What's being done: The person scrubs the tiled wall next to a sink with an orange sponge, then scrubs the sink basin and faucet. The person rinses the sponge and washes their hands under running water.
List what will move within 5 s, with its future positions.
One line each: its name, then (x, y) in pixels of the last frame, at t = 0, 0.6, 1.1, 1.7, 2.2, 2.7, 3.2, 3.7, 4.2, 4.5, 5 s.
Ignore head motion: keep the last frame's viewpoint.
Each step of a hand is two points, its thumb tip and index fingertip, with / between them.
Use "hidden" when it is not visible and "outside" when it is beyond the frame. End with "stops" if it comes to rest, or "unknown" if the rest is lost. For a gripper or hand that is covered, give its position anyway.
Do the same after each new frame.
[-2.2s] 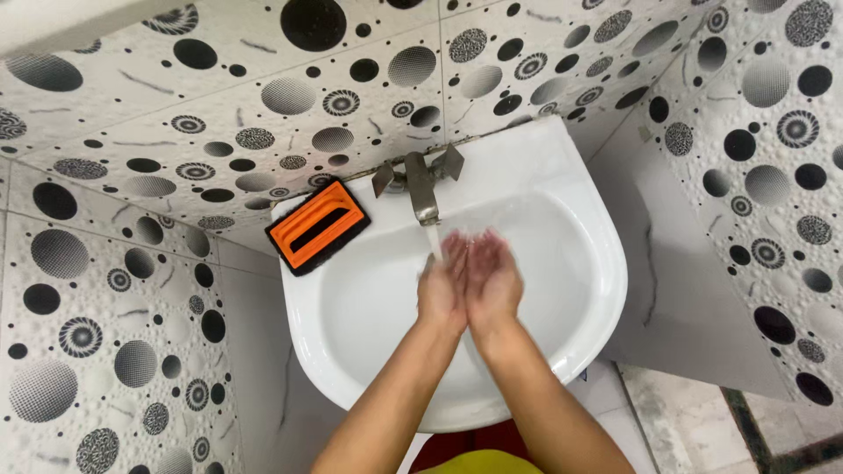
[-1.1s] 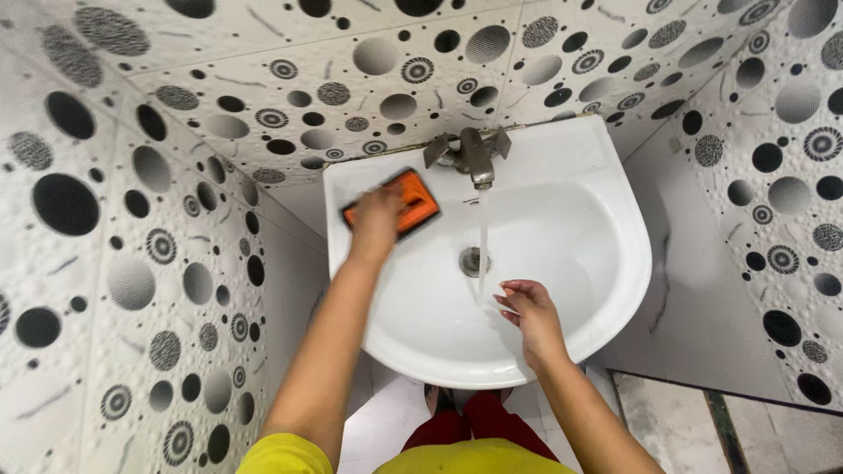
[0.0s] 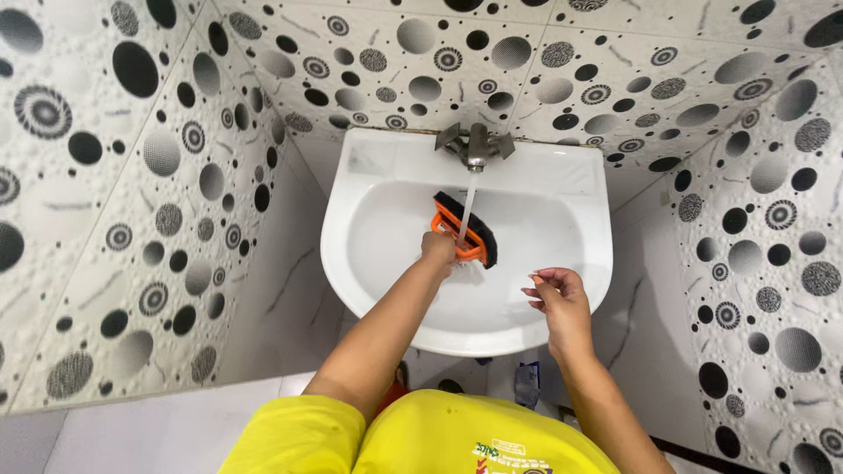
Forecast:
orange scrubber with black sponge pad: (464, 230) (462, 241) (466, 254) (466, 249) (469, 263) (473, 261) (456, 216) (455, 253) (455, 242) (481, 228) (371, 307)
left hand: (457, 242)/(457, 237) (448, 242)/(444, 240) (452, 258)/(453, 253) (451, 248)/(455, 249) (450, 263)/(460, 257) (460, 259)/(469, 260) (445, 225)/(448, 222) (467, 252)/(449, 250) (435, 259)/(436, 251) (304, 356)/(303, 347) outside/(244, 471)
right hand: (539, 278)/(543, 274) (551, 298)/(555, 291) (557, 322)/(559, 316) (513, 311)/(514, 304) (516, 308)/(518, 301) (521, 305)/(523, 299) (529, 307)/(530, 300) (490, 294)/(495, 267) (471, 250)/(476, 235) (483, 245)/(493, 228) (391, 325)/(401, 308)

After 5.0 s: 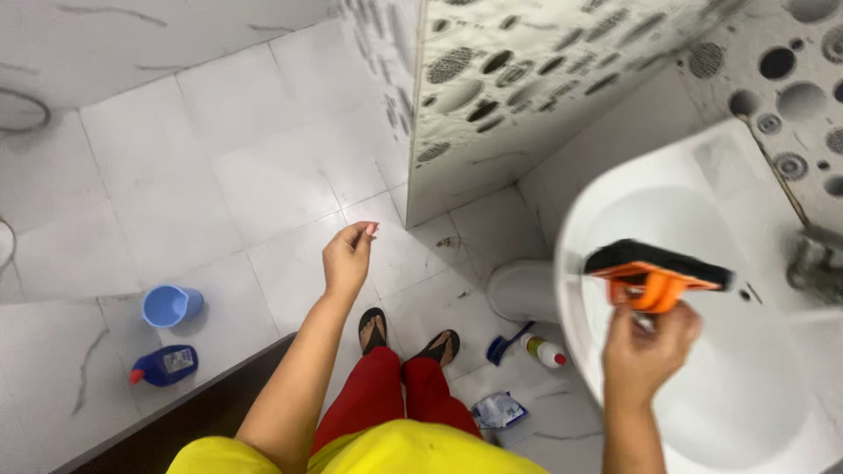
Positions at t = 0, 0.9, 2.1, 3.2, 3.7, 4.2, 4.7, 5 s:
orange scrubber with black sponge pad: (656, 275) (408, 259) (402, 234) stops
left hand: (373, 228)/(373, 225) (381, 314)/(379, 308) (387, 317)/(389, 311) (627, 326)/(639, 313) (643, 288)/(661, 291) (628, 304)/(635, 306) (630, 299)/(641, 299) (666, 270)/(678, 262)
right hand: (613, 298)/(641, 300) (400, 268)/(402, 264) (399, 321)/(403, 318) (733, 350)/(717, 332) (698, 327)/(689, 311) (664, 340)/(653, 324) (671, 339)/(664, 321) (733, 304)/(725, 284)

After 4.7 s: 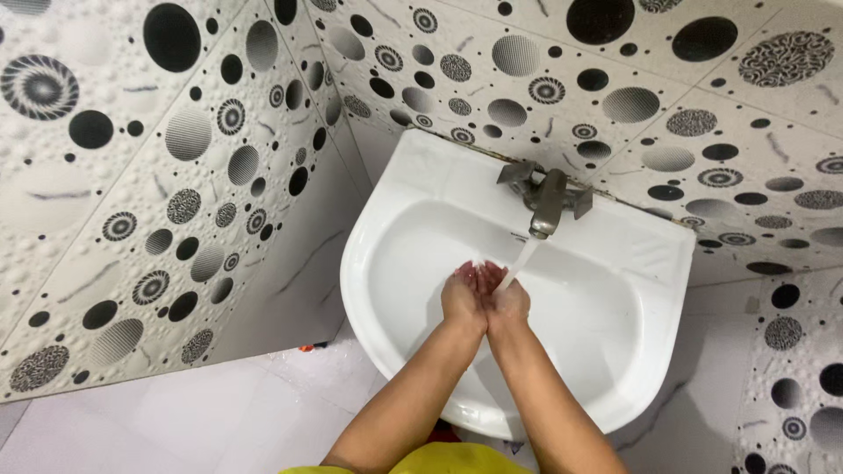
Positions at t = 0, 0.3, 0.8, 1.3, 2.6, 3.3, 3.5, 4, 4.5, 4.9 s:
left hand: (460, 262)/(470, 253) (451, 228)/(457, 212) (466, 253)/(479, 249) (436, 266)/(446, 260) (466, 277)/(486, 275) (499, 256)/(515, 264) (481, 265)/(498, 272) (512, 259)/(533, 260) (523, 275)/(544, 274) (475, 285)/(490, 286)
right hand: (509, 264)/(496, 255) (505, 215)/(491, 204) (517, 253)/(507, 248) (489, 262)/(469, 259) (510, 288)/(495, 282) (541, 276)/(525, 268) (523, 289)/(508, 281) (567, 308)/(566, 287) (563, 323)/(560, 307) (490, 308)/(486, 298)

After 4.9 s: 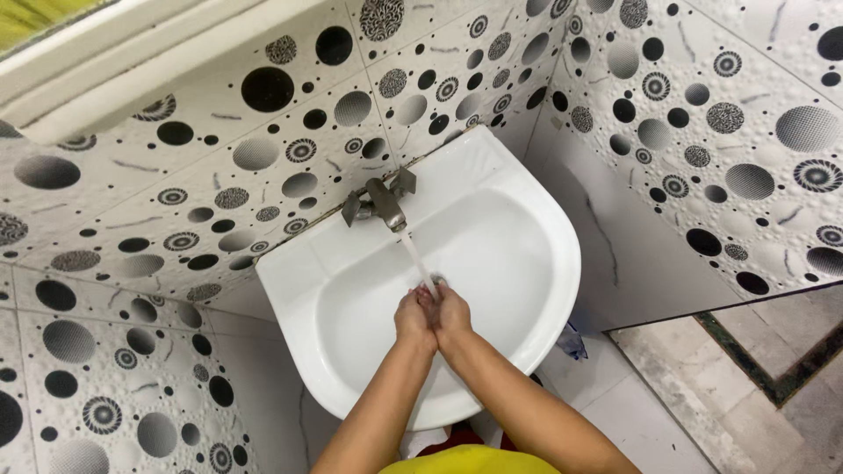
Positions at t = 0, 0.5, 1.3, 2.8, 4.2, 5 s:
left hand: (410, 283)/(422, 271) (427, 280)/(441, 274) (419, 282)/(433, 271) (407, 282)/(420, 273) (405, 287)/(405, 276) (399, 312)/(398, 300)
right hand: (442, 283)/(431, 281) (470, 274)/(455, 277) (462, 268)/(445, 270) (445, 272)/(430, 273) (422, 250)/(415, 261) (413, 274)/(404, 286)

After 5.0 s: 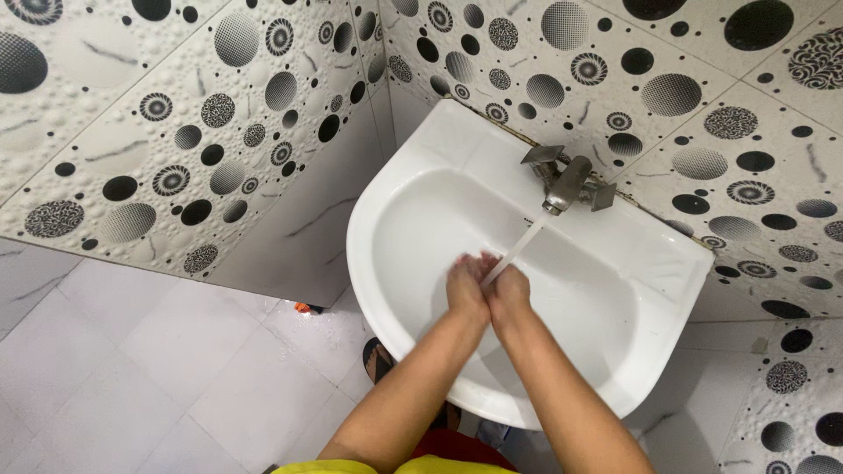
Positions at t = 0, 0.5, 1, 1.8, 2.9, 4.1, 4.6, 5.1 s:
left hand: (457, 250)/(468, 245) (457, 260)/(471, 256) (413, 261)/(409, 252) (395, 280)/(401, 268) (384, 277)/(392, 264) (410, 253)/(422, 245) (473, 232)/(493, 243) (398, 279)/(395, 247)
right hand: (499, 248)/(482, 245) (509, 259)/(492, 259) (449, 243)/(427, 245) (438, 268)/(416, 270) (538, 387)/(524, 370) (545, 349)/(535, 329) (545, 271)/(528, 264) (517, 377)/(545, 364)

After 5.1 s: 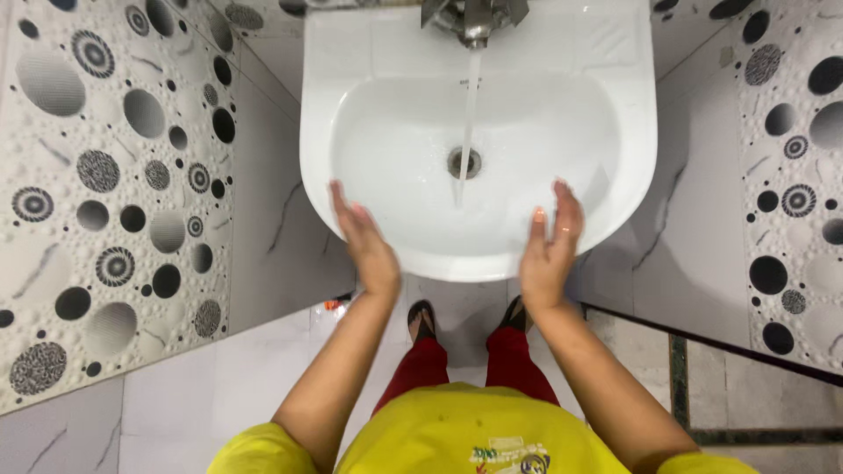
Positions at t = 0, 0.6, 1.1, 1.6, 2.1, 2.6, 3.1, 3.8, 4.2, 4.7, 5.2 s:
left hand: (364, 206)/(344, 182) (402, 113)/(424, 104) (510, 191)/(493, 167) (422, 135)/(444, 127) (478, 147)/(505, 137) (422, 121)/(419, 111) (406, 131)/(427, 123) (528, 123)/(542, 115) (426, 156)/(447, 148) (453, 142)/(470, 144) (434, 137)/(451, 138)
right hand: (529, 214)/(546, 185) (483, 102)/(466, 101) (545, 197)/(542, 181) (503, 121)/(481, 125) (556, 139)/(537, 150) (567, 120)/(565, 118) (469, 119)/(457, 121) (603, 144)/(591, 130) (482, 147)/(466, 147) (504, 157)/(490, 149) (472, 156)/(458, 144)

